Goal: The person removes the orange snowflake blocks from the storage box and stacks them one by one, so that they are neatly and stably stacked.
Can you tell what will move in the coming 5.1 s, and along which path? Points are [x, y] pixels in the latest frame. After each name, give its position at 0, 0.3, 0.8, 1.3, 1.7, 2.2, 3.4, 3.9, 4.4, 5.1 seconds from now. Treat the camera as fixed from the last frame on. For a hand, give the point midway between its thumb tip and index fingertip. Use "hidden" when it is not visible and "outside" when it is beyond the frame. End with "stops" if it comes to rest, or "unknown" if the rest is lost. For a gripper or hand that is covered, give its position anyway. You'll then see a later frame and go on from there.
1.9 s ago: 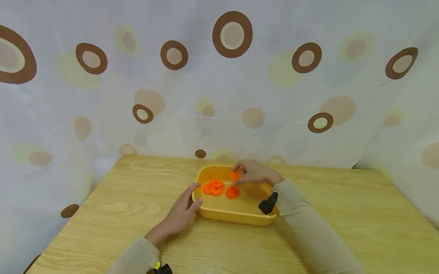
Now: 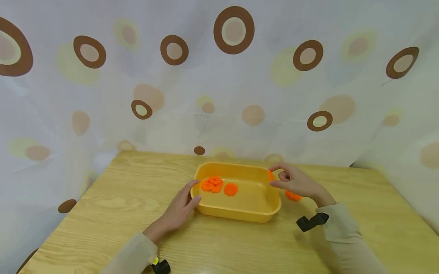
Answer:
orange snowflake block: [271, 176] [277, 178] [287, 177] [293, 186] [294, 190] stops
right hand: [272, 176] [277, 177] [287, 177] [293, 186] [293, 190] [292, 192] [286, 178] [279, 175] [269, 173] [256, 173]

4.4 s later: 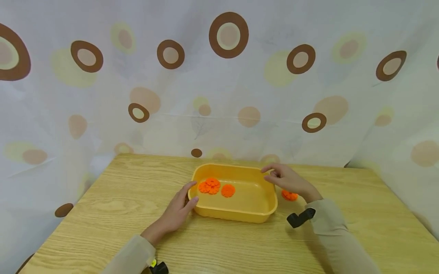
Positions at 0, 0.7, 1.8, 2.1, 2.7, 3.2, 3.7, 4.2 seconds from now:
right hand: [265, 174] [252, 174] [235, 176] [231, 183] [231, 187] stops

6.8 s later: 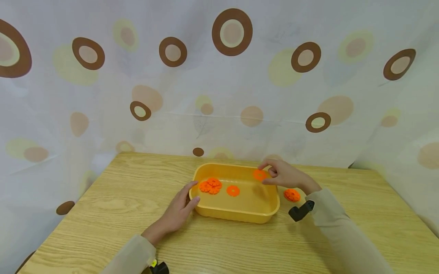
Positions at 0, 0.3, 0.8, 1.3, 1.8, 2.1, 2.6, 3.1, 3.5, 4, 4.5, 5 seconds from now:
orange snowflake block: [260, 175] [267, 174] [279, 179] [286, 183] [292, 189] [292, 190] stops
right hand: [263, 174] [270, 175] [281, 179] [287, 184] [294, 189] [294, 191] [295, 191] [296, 193] [296, 192] [295, 187] [291, 183] [284, 178]

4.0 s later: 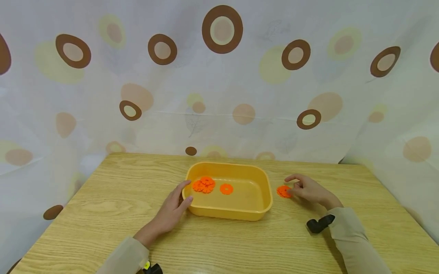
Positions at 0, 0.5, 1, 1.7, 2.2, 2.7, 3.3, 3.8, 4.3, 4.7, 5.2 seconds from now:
right hand: [288, 183] [283, 179] [276, 175] [265, 167] [256, 166] [246, 167] [239, 170] [234, 175] [232, 183] stops

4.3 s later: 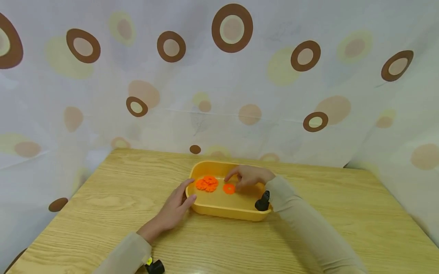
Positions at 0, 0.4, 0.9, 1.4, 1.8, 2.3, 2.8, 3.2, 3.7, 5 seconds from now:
orange snowflake block: [229, 189] [229, 189] [229, 188] [231, 190] [229, 188] [226, 186] [228, 178] [234, 173] [247, 170] [280, 175]
right hand: [236, 183] [235, 184] [234, 186] [237, 189] [240, 188] [234, 182] [236, 175] [241, 169] [254, 167] [289, 174]

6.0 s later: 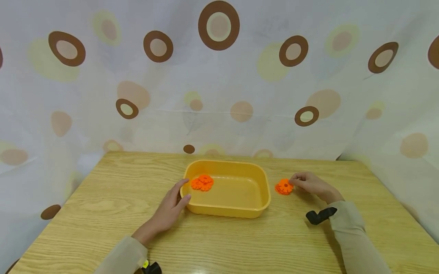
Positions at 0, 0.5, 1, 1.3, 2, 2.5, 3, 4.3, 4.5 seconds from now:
right hand: [292, 182] [290, 182] [289, 182] [290, 181] [289, 180] [289, 173] [282, 167] [262, 159] [258, 158]

